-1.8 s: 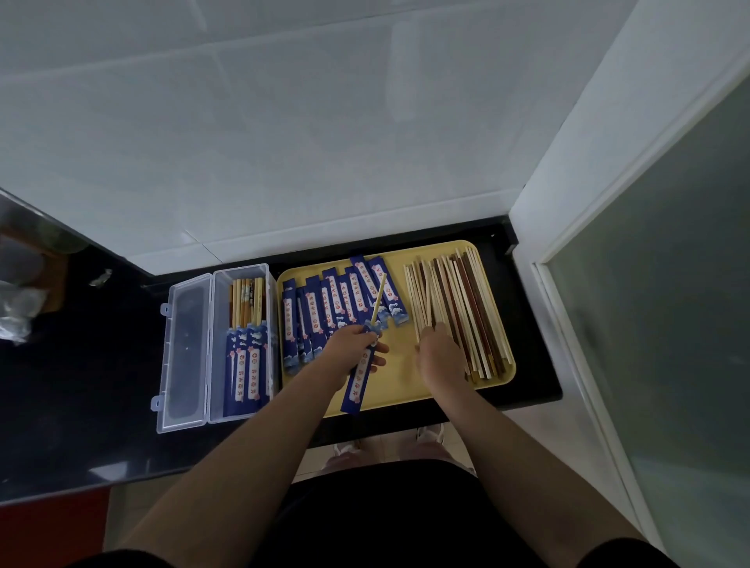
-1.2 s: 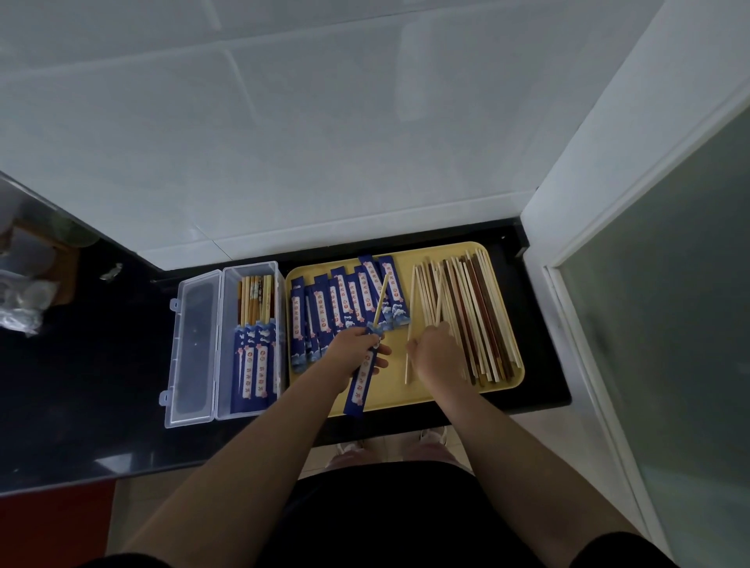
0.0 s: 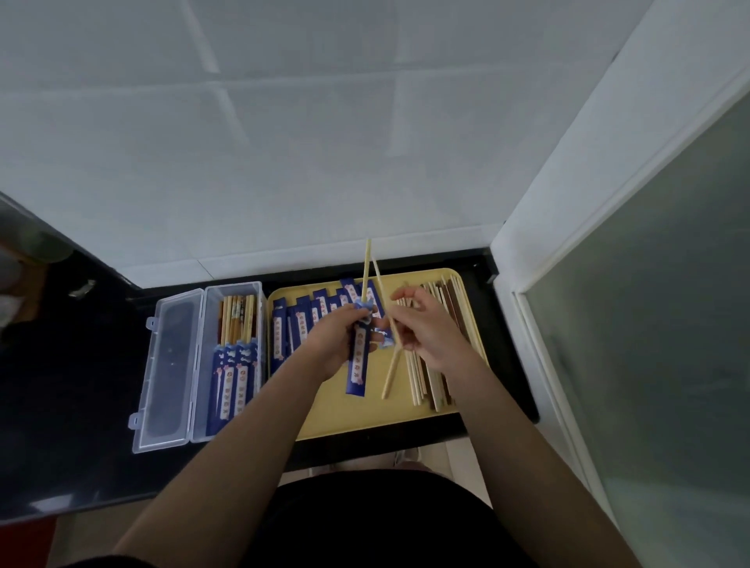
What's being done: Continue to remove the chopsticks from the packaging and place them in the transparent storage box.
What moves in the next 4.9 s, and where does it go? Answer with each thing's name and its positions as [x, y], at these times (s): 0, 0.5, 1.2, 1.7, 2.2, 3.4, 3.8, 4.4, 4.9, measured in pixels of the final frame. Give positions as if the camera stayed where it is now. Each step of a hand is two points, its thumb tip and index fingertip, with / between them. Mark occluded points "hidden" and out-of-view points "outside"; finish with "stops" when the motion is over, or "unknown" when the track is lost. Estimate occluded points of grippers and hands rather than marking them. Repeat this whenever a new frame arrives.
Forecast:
blue paper chopstick sleeve: [359, 354] [332, 329] [325, 303] [305, 306] [276, 318] [238, 375] [236, 380] [234, 387] [234, 387]
light wooden chopstick: [366, 279] [351, 251] [351, 257] [333, 265] [306, 272] [227, 306] hidden hidden hidden
light wooden chopstick: [387, 305] [396, 245] [399, 218] [375, 222] [347, 235] [235, 305] hidden hidden hidden
left hand: [366, 313]/[376, 313] [336, 291]/[355, 298] [319, 296]/[332, 302] [298, 299]/[312, 311] [274, 304]/[284, 320] [230, 344]/[233, 327] [250, 334]/[250, 321] [371, 338]/[374, 333] [376, 345]/[387, 318]
right hand: [387, 314]/[387, 301] [389, 242]/[381, 244] [417, 197]/[401, 199] [391, 203]/[375, 206] [359, 218]/[345, 220] [294, 334]/[293, 337] [366, 334]/[368, 333] [418, 349]/[419, 327] [434, 339]/[434, 330]

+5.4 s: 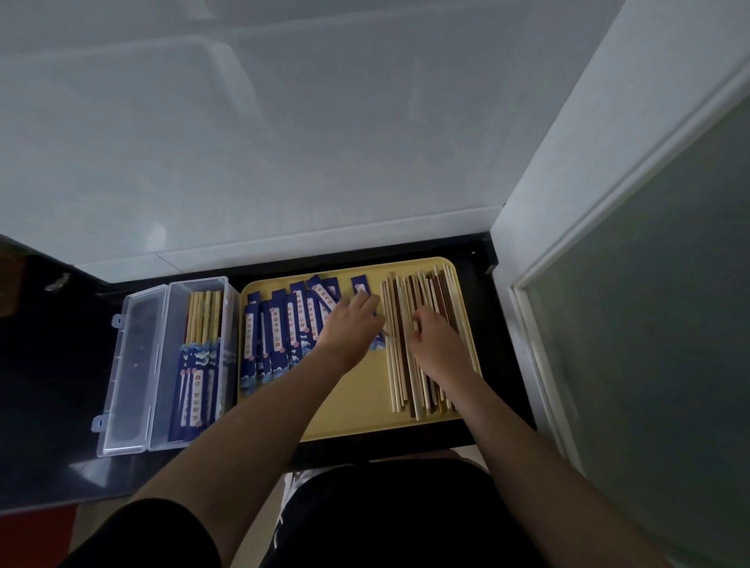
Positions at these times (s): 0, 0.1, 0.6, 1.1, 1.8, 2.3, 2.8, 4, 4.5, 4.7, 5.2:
blue paper chopstick sleeve: hidden hidden [354, 368] [365, 334] [367, 327] [344, 382] [355, 394] [354, 369] [354, 362] [355, 361] [362, 364]
light wooden chopstick: hidden hidden hidden [416, 315] [415, 267] [355, 303] [365, 322] [375, 288] [388, 299] [392, 298] [396, 297]
light wooden chopstick: hidden hidden hidden hidden hidden hidden [377, 346] [427, 262] [425, 252] [428, 253] [422, 259]
left hand: [365, 333]/[380, 314] [386, 314]/[391, 305] [377, 332]/[373, 332] [367, 345]/[366, 330] [379, 337]/[371, 346] [352, 339]/[362, 347] [364, 353]/[370, 359] [369, 326]/[378, 327] [365, 335]/[375, 343] [365, 335]/[376, 343] [378, 320]/[390, 334]
right hand: [413, 331]/[411, 324] [419, 332]/[418, 323] [406, 344]/[405, 328] [413, 316]/[406, 312] [400, 274]/[392, 286] [390, 358]/[389, 358] [379, 359]/[382, 363] [434, 245]/[421, 257] [428, 235]/[422, 252] [430, 237]/[425, 254] [410, 255]/[414, 267]

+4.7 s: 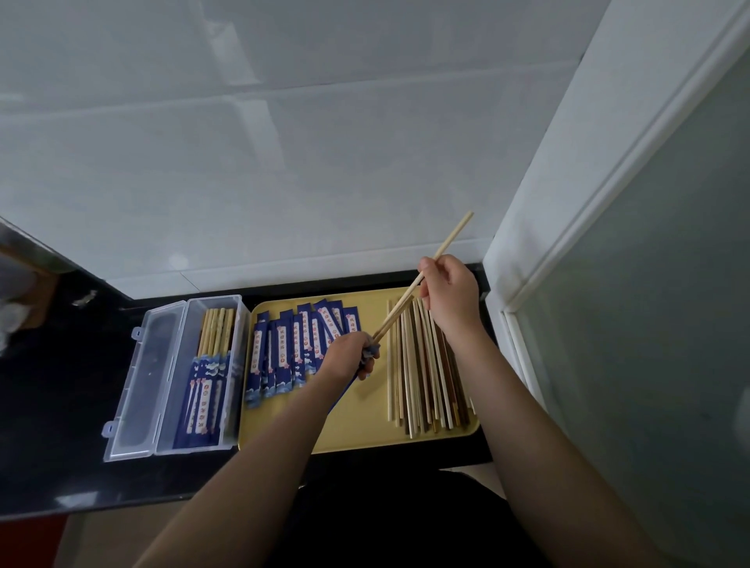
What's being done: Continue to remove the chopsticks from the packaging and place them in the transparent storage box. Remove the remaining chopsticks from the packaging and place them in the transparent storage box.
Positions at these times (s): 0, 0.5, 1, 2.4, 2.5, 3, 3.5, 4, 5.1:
blue paper chopstick sleeve: [355, 372] [361, 374] [371, 375] [197, 394] [189, 396] [200, 408] [184, 401] stops
light wooden chopstick: [390, 316] [394, 314] [414, 288] [204, 314] [201, 322] hidden hidden hidden hidden
light wooden chopstick: [423, 274] [417, 279] [418, 290] [210, 313] [207, 322] hidden hidden hidden hidden
blue paper chopstick sleeve: hidden hidden hidden hidden hidden hidden [289, 361] [330, 330] [331, 384]
left hand: [365, 350]/[375, 358] [378, 335]/[388, 348] [390, 317]/[402, 334] [200, 333]/[204, 331] [195, 340]/[194, 330] [210, 352]/[209, 343] [272, 360]/[277, 353] [329, 334]/[331, 308] [340, 353]/[345, 353]
right hand: [425, 260]/[420, 275] [407, 276]/[410, 287] [383, 306]/[392, 311] [254, 326]/[250, 335] [254, 334]/[250, 341] [310, 365]/[328, 336] [299, 368]/[306, 373] [331, 320]/[333, 334] [379, 376]/[386, 379]

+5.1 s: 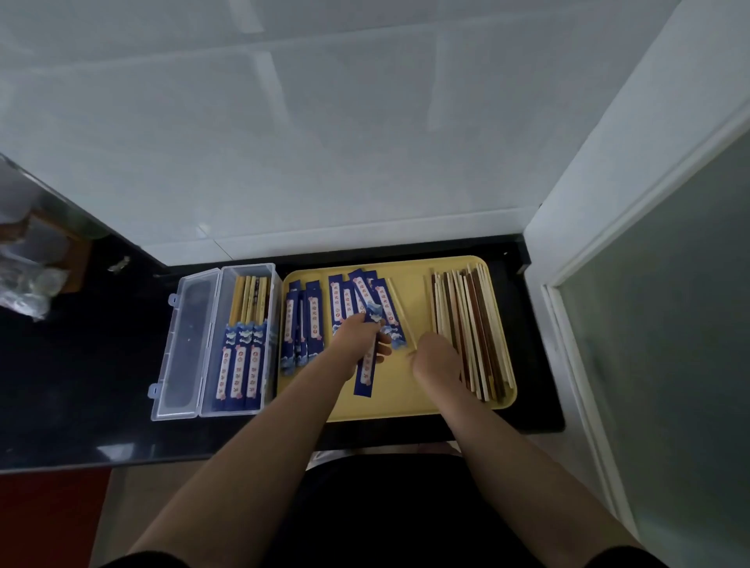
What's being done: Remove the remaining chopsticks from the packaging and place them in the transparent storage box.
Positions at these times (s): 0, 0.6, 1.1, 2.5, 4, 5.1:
blue paper chopstick sleeve: [368, 355] [396, 334] [411, 321] [384, 351] [395, 344] [380, 354]
light wooden chopstick: [405, 324] [395, 285] [409, 283] [411, 278] [396, 269] [416, 293]
light wooden chopstick: hidden hidden hidden [432, 337] [424, 298] [465, 258]
left hand: [377, 324]/[382, 324] [413, 301]/[413, 306] [426, 280]/[425, 291] [399, 318]/[403, 323] [398, 313]/[398, 311] [388, 320]/[399, 333]
right hand: [414, 348]/[421, 350] [418, 320]/[418, 319] [439, 276]/[435, 277] [438, 301]/[432, 314] [423, 314]/[414, 306] [478, 244]/[459, 253]

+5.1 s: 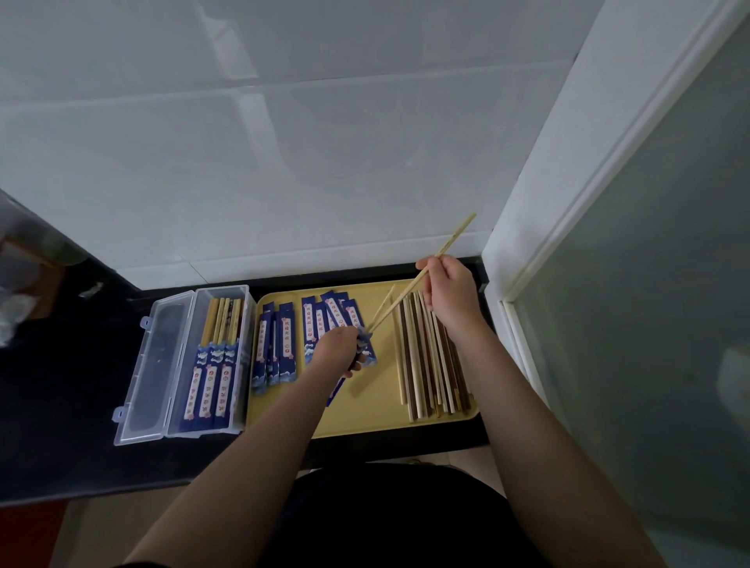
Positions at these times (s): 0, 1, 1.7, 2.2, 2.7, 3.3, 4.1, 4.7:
blue paper chopstick sleeve: [348, 368] [369, 346] [286, 361] [214, 375] [216, 391] hidden hidden hidden
light wooden chopstick: [381, 308] [403, 273] [319, 276] [224, 317] hidden hidden hidden hidden
light wooden chopstick: [422, 273] [407, 275] [322, 277] [226, 317] hidden hidden hidden hidden
blue paper chopstick sleeve: [287, 342] [287, 342] [287, 342] [287, 342] [291, 343] [343, 325] [346, 368] [358, 365]
left hand: [356, 335]/[366, 346] [375, 305]/[388, 314] [299, 316]/[304, 321] [212, 345]/[213, 345] [223, 333]/[224, 338] [342, 326]/[341, 316] [352, 329]/[370, 345] [358, 329]/[378, 344]
right hand: [433, 261]/[416, 269] [384, 296]/[403, 269] [308, 292]/[308, 299] [290, 350]/[293, 353] [287, 359]/[299, 361] [360, 309]/[356, 325] [407, 359]/[409, 364] [398, 331]/[396, 327]

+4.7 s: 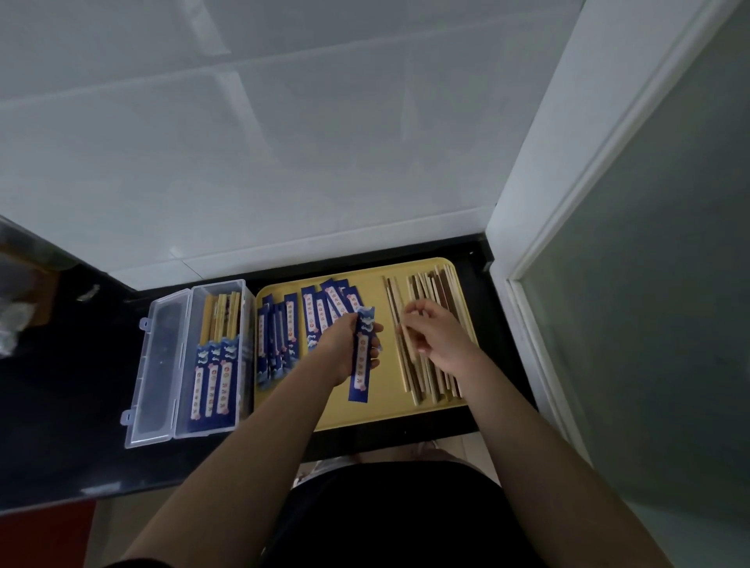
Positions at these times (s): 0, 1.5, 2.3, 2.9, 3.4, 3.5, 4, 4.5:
blue paper chopstick sleeve: [362, 355] [366, 356] [368, 373] [356, 366] [360, 333] [359, 333] [366, 314] [321, 354]
tan wooden chopstick: [414, 334] [379, 284] [362, 309] [372, 290] [379, 303] [379, 303] [383, 288] [359, 291]
tan wooden chopstick: hidden [406, 332] [402, 343] [409, 274] [411, 263] [411, 261] [390, 285] [366, 291]
left hand: [359, 318]/[381, 333] [377, 322]/[383, 329] [369, 341]/[374, 344] [363, 321]/[374, 334] [353, 321]/[369, 339] [353, 320]/[366, 337] [362, 296]/[370, 321] [340, 298]/[346, 325]
right hand: [401, 319]/[398, 315] [402, 325]/[407, 328] [402, 355]/[400, 357] [400, 260]/[393, 266] [439, 219]/[424, 231] [440, 218]/[424, 229] [392, 252]/[396, 251] [374, 264]/[375, 259]

